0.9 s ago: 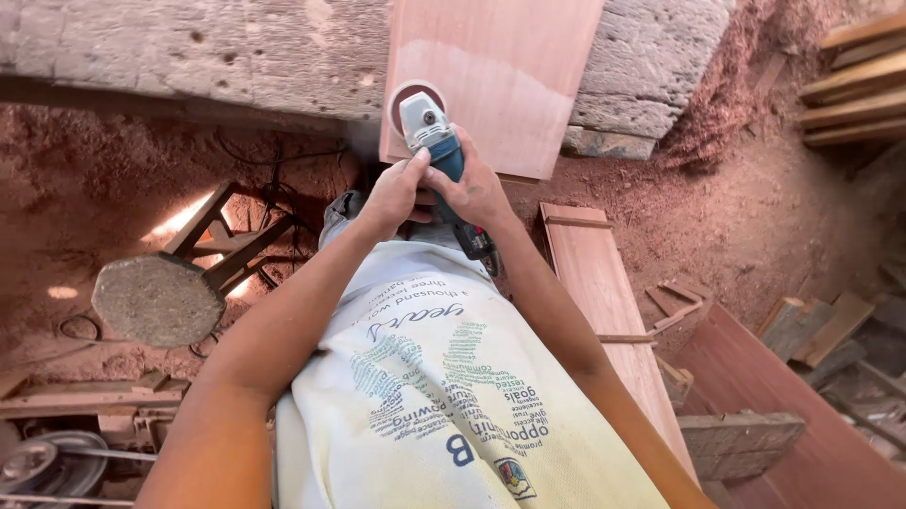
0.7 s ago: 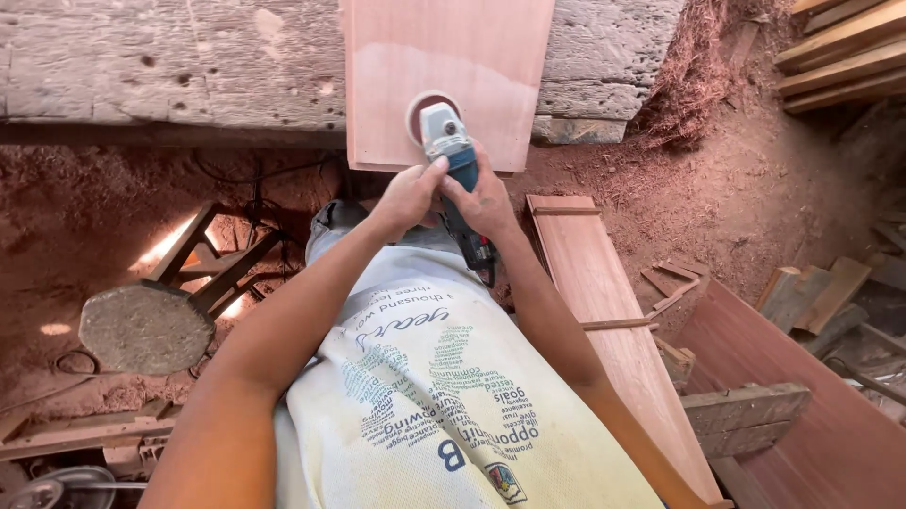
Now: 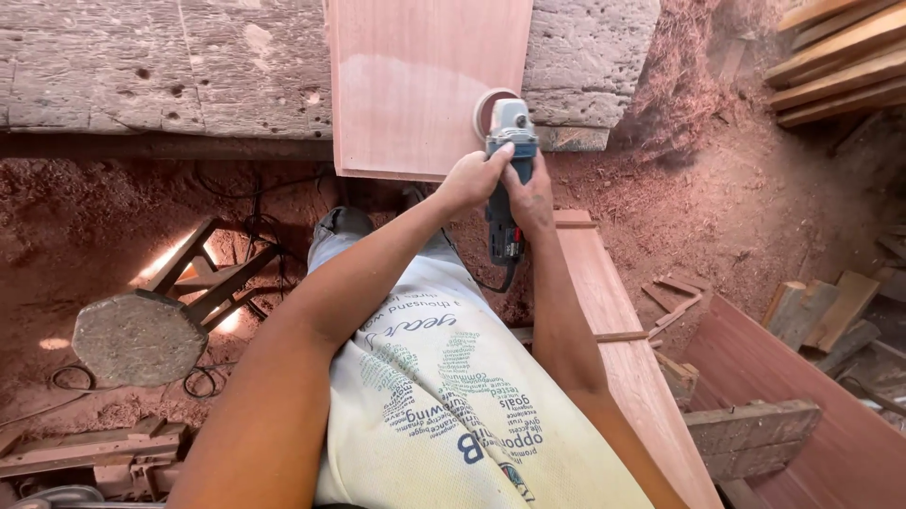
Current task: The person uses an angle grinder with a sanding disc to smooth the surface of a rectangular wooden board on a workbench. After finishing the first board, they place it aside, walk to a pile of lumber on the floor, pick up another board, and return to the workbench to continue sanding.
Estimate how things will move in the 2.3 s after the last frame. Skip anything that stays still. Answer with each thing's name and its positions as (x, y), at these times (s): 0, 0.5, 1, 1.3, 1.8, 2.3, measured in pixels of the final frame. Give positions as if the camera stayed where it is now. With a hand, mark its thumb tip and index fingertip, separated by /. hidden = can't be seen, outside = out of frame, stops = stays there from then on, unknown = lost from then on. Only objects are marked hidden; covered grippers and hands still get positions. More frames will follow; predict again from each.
blue and silver angle grinder: (510, 167) (433, 144) (418, 102) (439, 96) (454, 110) (479, 123)
left hand: (511, 148)/(506, 180) (414, 128)/(429, 152) (396, 79)/(416, 108) (423, 70)/(434, 103) (441, 88)/(451, 119) (473, 97)/(476, 128)
right hand: (503, 164)/(517, 146) (418, 148)/(443, 108) (400, 101)/(421, 67) (422, 90)/(440, 64) (438, 107)/(455, 81) (466, 116)/(479, 99)

